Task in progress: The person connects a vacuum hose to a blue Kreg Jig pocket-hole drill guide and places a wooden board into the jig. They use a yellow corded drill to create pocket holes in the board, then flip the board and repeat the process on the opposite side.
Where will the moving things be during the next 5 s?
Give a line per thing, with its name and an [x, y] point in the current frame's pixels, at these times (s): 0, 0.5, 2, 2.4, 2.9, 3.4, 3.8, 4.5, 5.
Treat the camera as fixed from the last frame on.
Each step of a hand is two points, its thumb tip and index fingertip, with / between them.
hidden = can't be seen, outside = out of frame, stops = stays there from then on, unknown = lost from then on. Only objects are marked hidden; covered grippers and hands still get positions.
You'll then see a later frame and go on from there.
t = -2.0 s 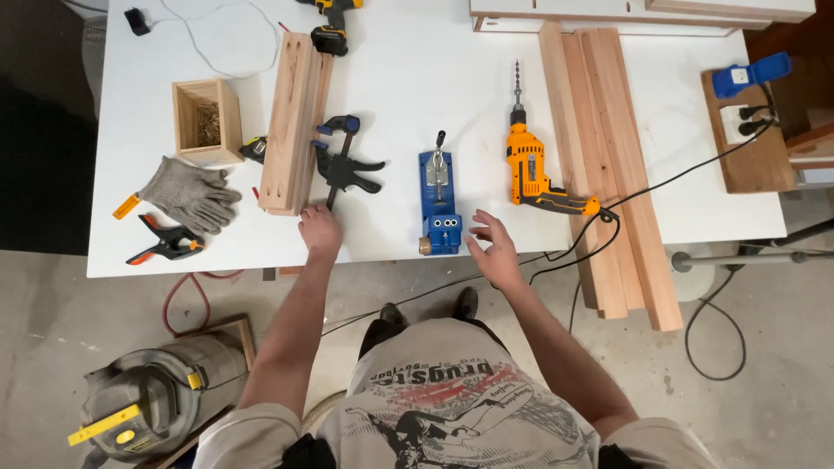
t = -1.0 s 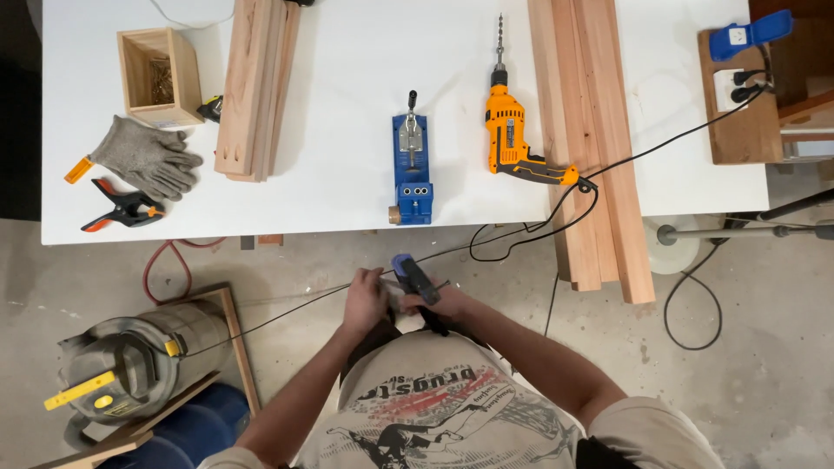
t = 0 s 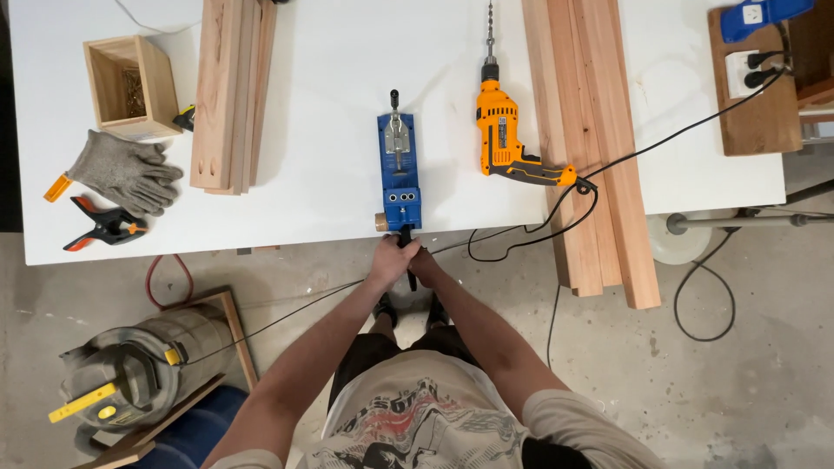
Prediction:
beige ribbed vacuum hose: outside outside outside outside outside outside outside outside [211, 452]
left hand: [419, 236]/[408, 246] [393, 238]/[375, 230] [416, 231]/[412, 191] [419, 232]/[415, 189] [366, 293]/[353, 272] [385, 419]/[380, 415] outside outside outside
right hand: [396, 257]/[406, 250] [396, 259]/[402, 265] [400, 258]/[411, 266] [413, 265]/[417, 267] [409, 287]/[427, 292] [383, 352]/[386, 334] [353, 422]/[351, 401] outside outside

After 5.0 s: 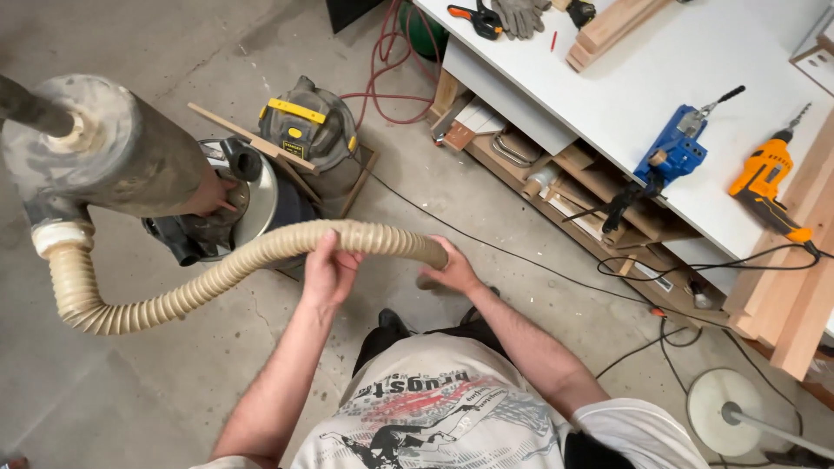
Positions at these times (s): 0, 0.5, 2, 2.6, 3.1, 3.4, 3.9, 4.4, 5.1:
beige ribbed vacuum hose: [300, 238] [324, 218] [479, 237] [490, 188] [505, 188] [513, 199] [514, 204] [511, 200] [544, 192]
left hand: [335, 230]/[343, 228] [502, 246]/[487, 221] [613, 185]/[633, 149] [636, 157]/[637, 149] [647, 159]/[646, 153] [648, 165]/[639, 155] [630, 178]/[630, 164] [628, 183]/[621, 171] [646, 176]/[637, 163]
right hand: [418, 273]/[425, 237] [440, 210]/[447, 159] [615, 176]/[626, 148] [673, 169]/[682, 163] [672, 161]/[690, 153] stops

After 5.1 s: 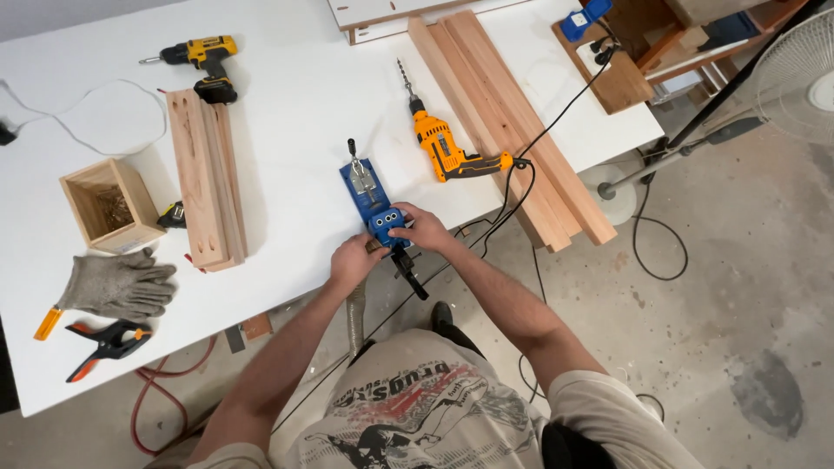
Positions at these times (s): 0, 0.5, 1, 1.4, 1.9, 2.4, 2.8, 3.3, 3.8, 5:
beige ribbed vacuum hose: [356, 319] [363, 335] stops
short white laminated board: hidden hidden outside outside outside [542, 37] [470, 149] [429, 171] [473, 186] [354, 194]
left hand: [390, 252]/[373, 243] [409, 204]/[399, 200] [410, 197]/[401, 215] [406, 204]/[395, 213] [409, 197]/[398, 212] [425, 161]/[421, 152] [444, 169]/[426, 179] [433, 201]/[445, 227] [446, 211]/[466, 231] [360, 203]/[358, 192]
right hand: [386, 231]/[389, 204] [492, 124]/[481, 132] outside outside outside [519, 106]/[513, 111] [522, 218]/[472, 231] [520, 171]/[507, 181] [478, 186]/[481, 127] [433, 168]/[422, 155]

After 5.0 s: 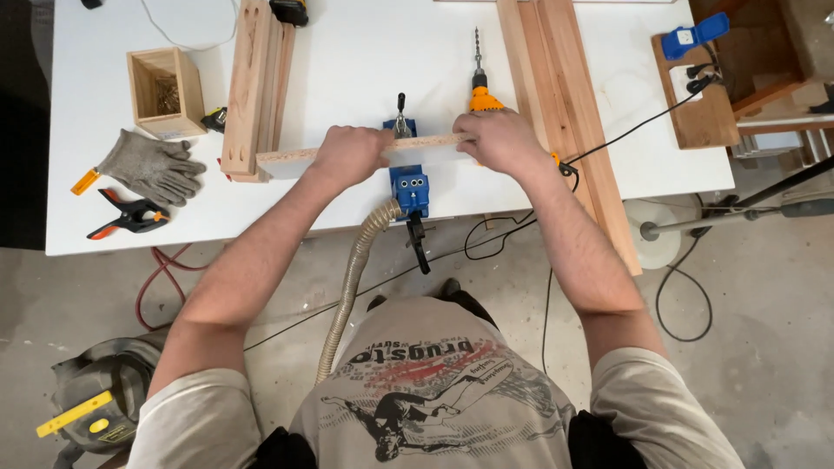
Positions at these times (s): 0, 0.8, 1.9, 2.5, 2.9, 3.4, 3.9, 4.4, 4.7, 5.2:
short white laminated board: [378, 150] [375, 169] [374, 173] [376, 174] [375, 178] [371, 178] [373, 176] [374, 176] [379, 174] [382, 158]
left hand: [381, 162]/[383, 150] [382, 180]/[383, 172] [426, 172]/[412, 175] [423, 172]/[415, 173] [422, 175]/[415, 174] [420, 174]/[413, 174] [424, 175]/[407, 177] [424, 176]/[399, 181] [431, 169]/[404, 167] [441, 148]/[408, 138]
right hand: [464, 147]/[457, 131] [450, 167]/[441, 159] [437, 160]/[440, 162] [437, 166]/[439, 165] [427, 147]/[430, 145] [398, 137]/[397, 137] [399, 134]/[394, 135] [406, 171]/[403, 164] [412, 163]/[410, 165] [418, 154]/[420, 159]

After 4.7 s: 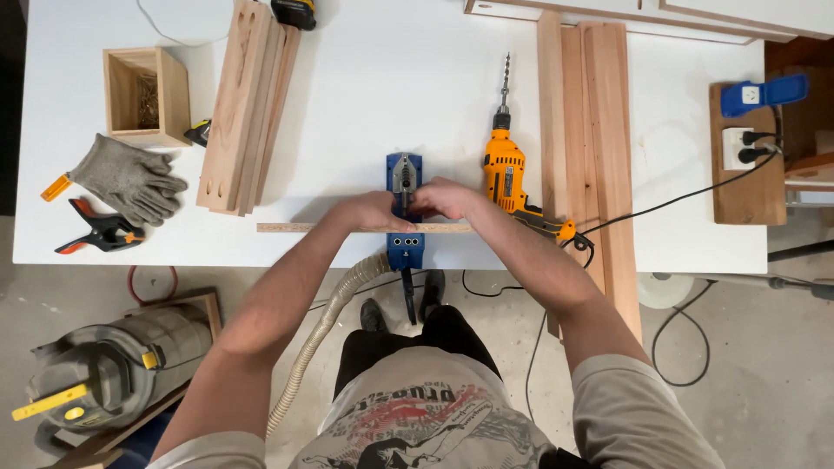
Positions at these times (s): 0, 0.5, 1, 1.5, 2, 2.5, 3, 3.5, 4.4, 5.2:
short white laminated board: [365, 227] [371, 208] [363, 215] stops
left hand: [422, 235]/[397, 215] [436, 219]/[404, 189] [415, 230]/[391, 202] [413, 230]/[399, 169] [415, 232]/[407, 174] stops
right hand: [408, 204]/[407, 202] [416, 196]/[418, 200] [413, 215]/[401, 212] [419, 189]/[399, 186] [427, 206]/[412, 209] [419, 200]/[414, 209] [420, 192]/[416, 199] [418, 196]/[417, 208] [416, 194]/[417, 201] [398, 218]/[406, 224]

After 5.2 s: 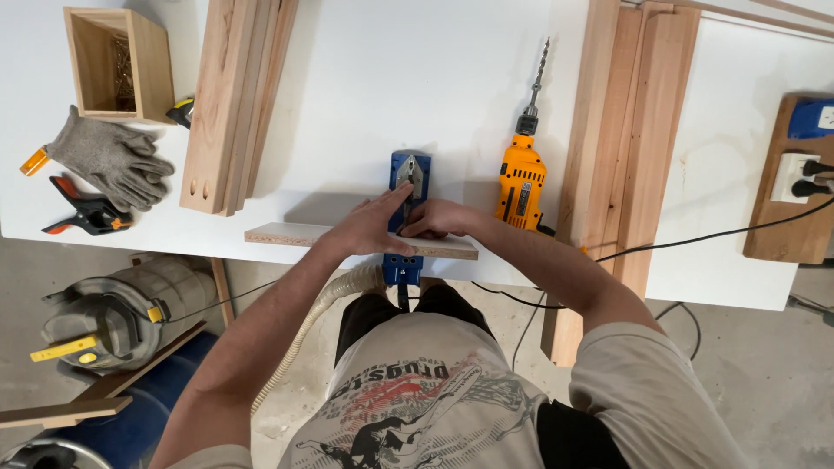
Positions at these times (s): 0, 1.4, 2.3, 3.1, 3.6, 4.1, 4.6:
left hand: [415, 253]/[413, 185] [423, 256]/[400, 198] [415, 252]/[395, 200] [379, 232]/[379, 222] [409, 412]/[436, 354] [340, 338]/[326, 342] [384, 372]/[380, 367]
right hand: [399, 232]/[407, 234] [413, 217]/[417, 217] [402, 191]/[396, 181] [457, 200]/[450, 191] [450, 361]/[400, 315] [498, 227]/[543, 205] [505, 223]/[561, 197]

